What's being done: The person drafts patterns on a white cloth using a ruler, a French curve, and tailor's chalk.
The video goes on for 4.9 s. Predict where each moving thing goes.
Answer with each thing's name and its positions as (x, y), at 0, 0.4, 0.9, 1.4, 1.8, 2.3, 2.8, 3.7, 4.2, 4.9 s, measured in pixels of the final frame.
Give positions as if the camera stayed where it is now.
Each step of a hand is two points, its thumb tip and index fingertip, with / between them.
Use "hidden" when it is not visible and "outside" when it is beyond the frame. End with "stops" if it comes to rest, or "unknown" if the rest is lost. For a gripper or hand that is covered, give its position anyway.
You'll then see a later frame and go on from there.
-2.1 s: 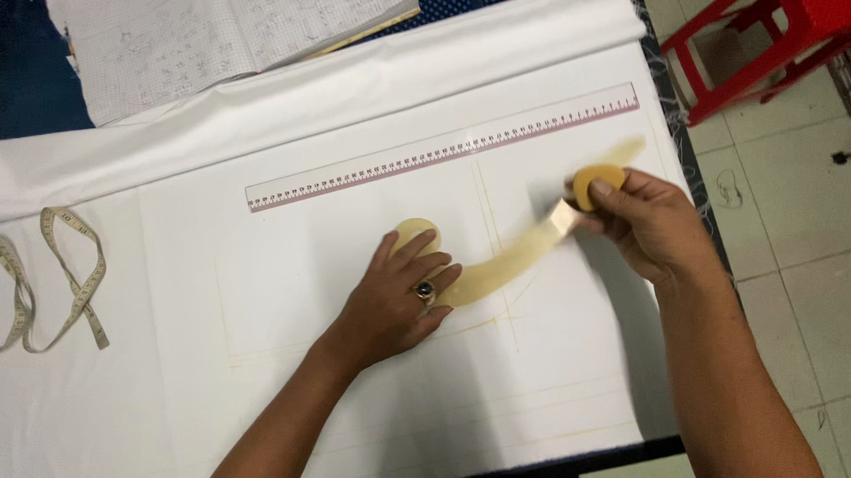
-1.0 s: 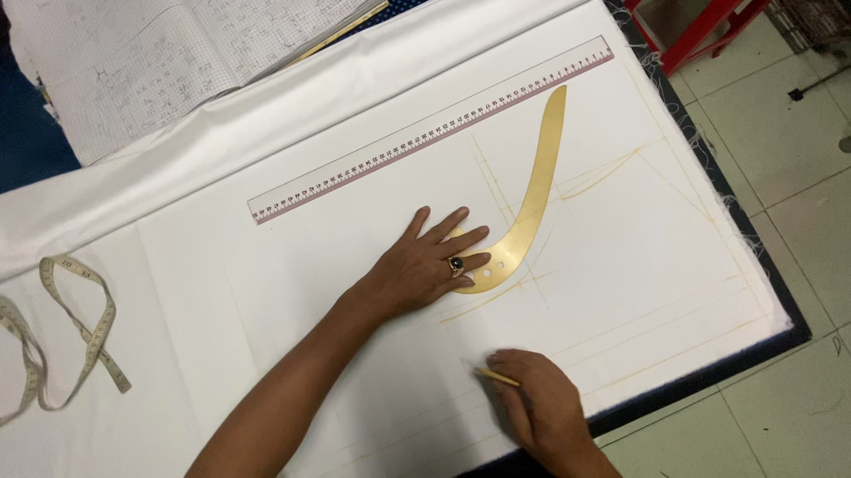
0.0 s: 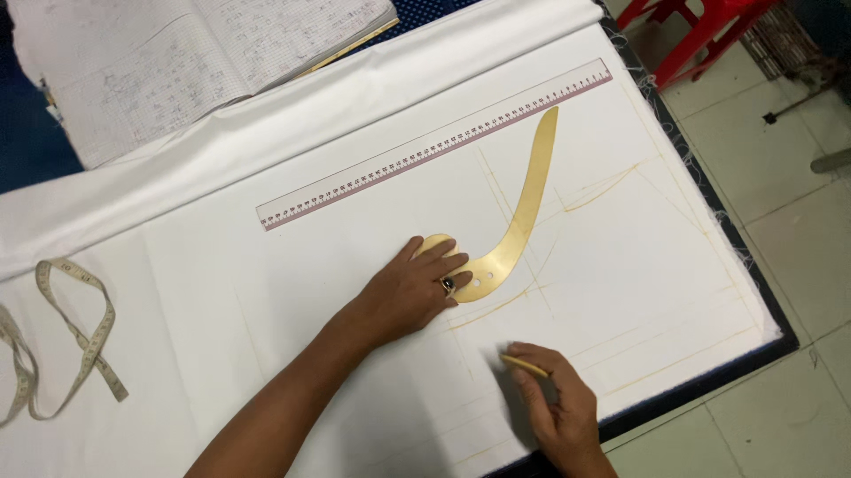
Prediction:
yellow French curve: (521, 228) (517, 230) (539, 228) stops
yellow tailor's chalk: (525, 365) (575, 322) (523, 323) (473, 342) (478, 336) stops
left hand: (454, 294)/(462, 279) (449, 284)/(440, 301) (495, 279)/(502, 273) (515, 271)/(531, 242) (522, 274)/(538, 242) (524, 270)/(536, 237) stops
right hand: (522, 373)/(514, 355) (571, 329)/(564, 315) (523, 328)/(519, 309) (468, 344)/(488, 307) (478, 340)/(481, 335) (481, 338)/(485, 336) (481, 337)/(498, 306) (481, 336)/(488, 325) (477, 336)/(490, 313) (480, 336)/(488, 321)

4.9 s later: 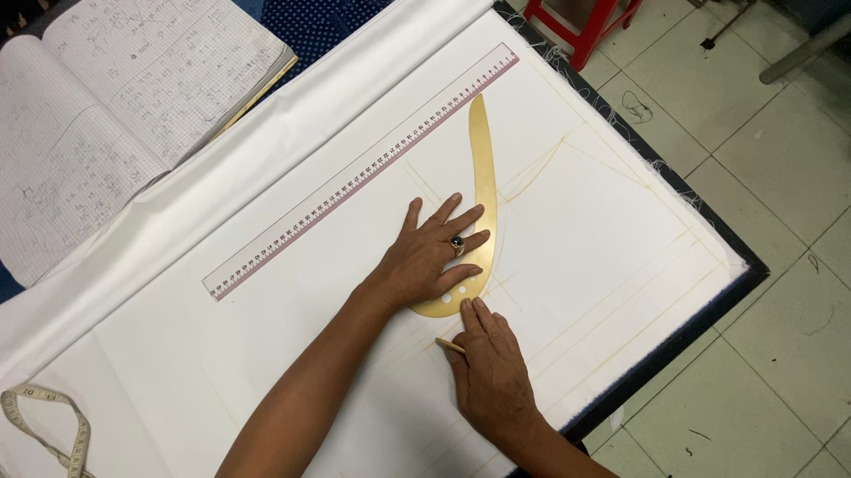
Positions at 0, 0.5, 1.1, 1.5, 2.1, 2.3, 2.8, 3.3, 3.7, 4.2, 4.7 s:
left hand: (476, 267)/(485, 235) (473, 263)/(477, 224) (462, 259)/(474, 221) (474, 281)/(486, 245) (476, 281)/(486, 240) stops
right hand: (450, 347)/(456, 330) (451, 349)/(457, 340) (450, 347)/(456, 339) (451, 349)/(457, 345) (451, 349)/(458, 342) (452, 350)/(463, 314) (448, 349)/(455, 333) (450, 350)/(457, 345) stops

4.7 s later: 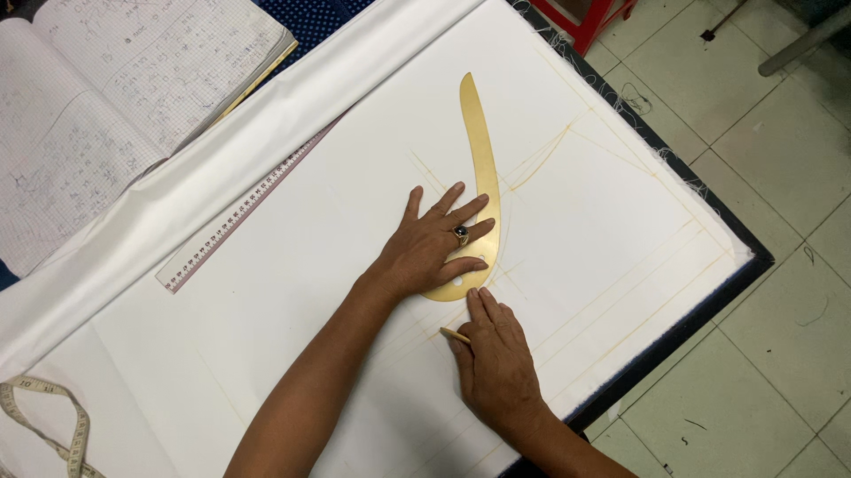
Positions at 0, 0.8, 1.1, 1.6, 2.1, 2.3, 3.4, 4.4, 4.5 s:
right hand: (454, 338)/(462, 335) (459, 337)/(464, 328) (461, 338)/(465, 323) (460, 339)/(464, 327) (460, 339)/(468, 308) (460, 337)/(464, 320) (459, 338)/(464, 321) (459, 337)/(466, 307) (459, 336)/(471, 300)

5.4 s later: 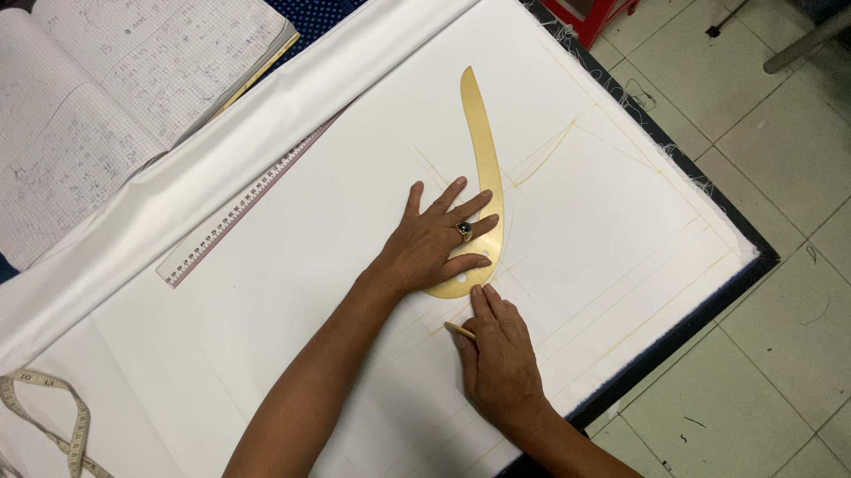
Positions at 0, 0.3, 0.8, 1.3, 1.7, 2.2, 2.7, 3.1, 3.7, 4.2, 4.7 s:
yellow tailor's chalk: (460, 329) (473, 328) (525, 185) (518, 188) (520, 199) (512, 260) (510, 278) (518, 249) (522, 218) (523, 213) (510, 274)
right hand: (460, 334)/(464, 319) (467, 329)/(472, 292) (521, 187)/(539, 168) (518, 189)/(524, 171) (516, 199)/(527, 183) (510, 258)/(526, 246) (504, 277)/(517, 267) (515, 246)/(528, 235) (519, 217)/(529, 202) (514, 217)/(529, 199) (502, 271)/(525, 261)

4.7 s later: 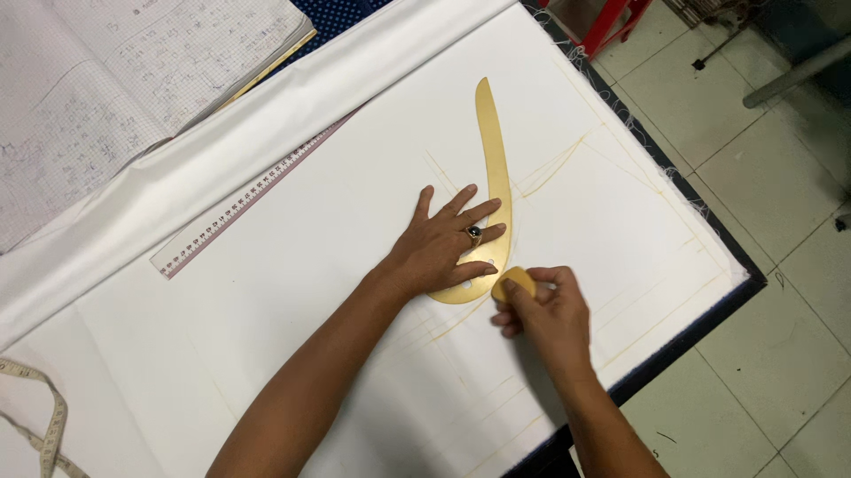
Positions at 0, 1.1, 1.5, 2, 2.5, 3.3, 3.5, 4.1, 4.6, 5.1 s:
yellow French curve: (500, 210) (489, 218) (491, 215) (490, 217) (486, 223) (477, 319) (489, 439) (465, 332) (432, 296) (437, 301)
yellow tailor's chalk: (513, 285) (633, 353) (631, 357) (628, 351) (625, 355) hidden hidden (454, 412) hidden hidden
left hand: (494, 270)/(505, 229) (431, 295)/(451, 277) (441, 288)/(445, 277) (427, 286)/(448, 270) (437, 311)/(440, 287) (367, 422)/(366, 383) (403, 440)/(423, 415) (425, 395)/(404, 328) (372, 327)/(355, 326) (362, 329)/(376, 305)
right hand: (506, 282)/(527, 274) (603, 301)/(613, 323) (600, 305)/(611, 330) (595, 303)/(608, 325) (590, 309)/(604, 328) (635, 335)/(626, 324) (609, 425)/(596, 390) (430, 358)/(433, 391) (444, 327)/(460, 304) (472, 314)/(482, 288)

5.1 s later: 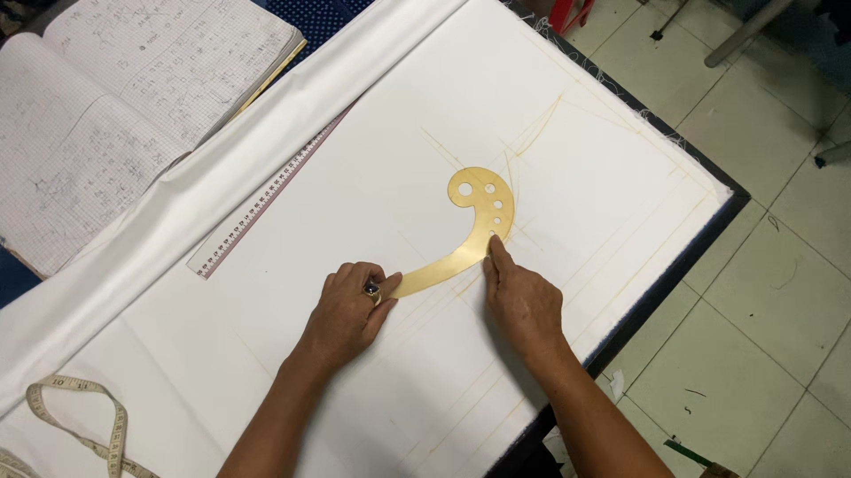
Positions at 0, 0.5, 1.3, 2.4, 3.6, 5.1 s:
left hand: (390, 301)/(398, 279) (380, 297)/(390, 275) (450, 256)/(474, 242) (459, 256)/(479, 242) stops
right hand: (490, 264)/(494, 244) (494, 268)/(490, 245) (497, 265)/(493, 240) (501, 266)/(498, 240) (529, 255)/(514, 228) (530, 255)/(514, 228)

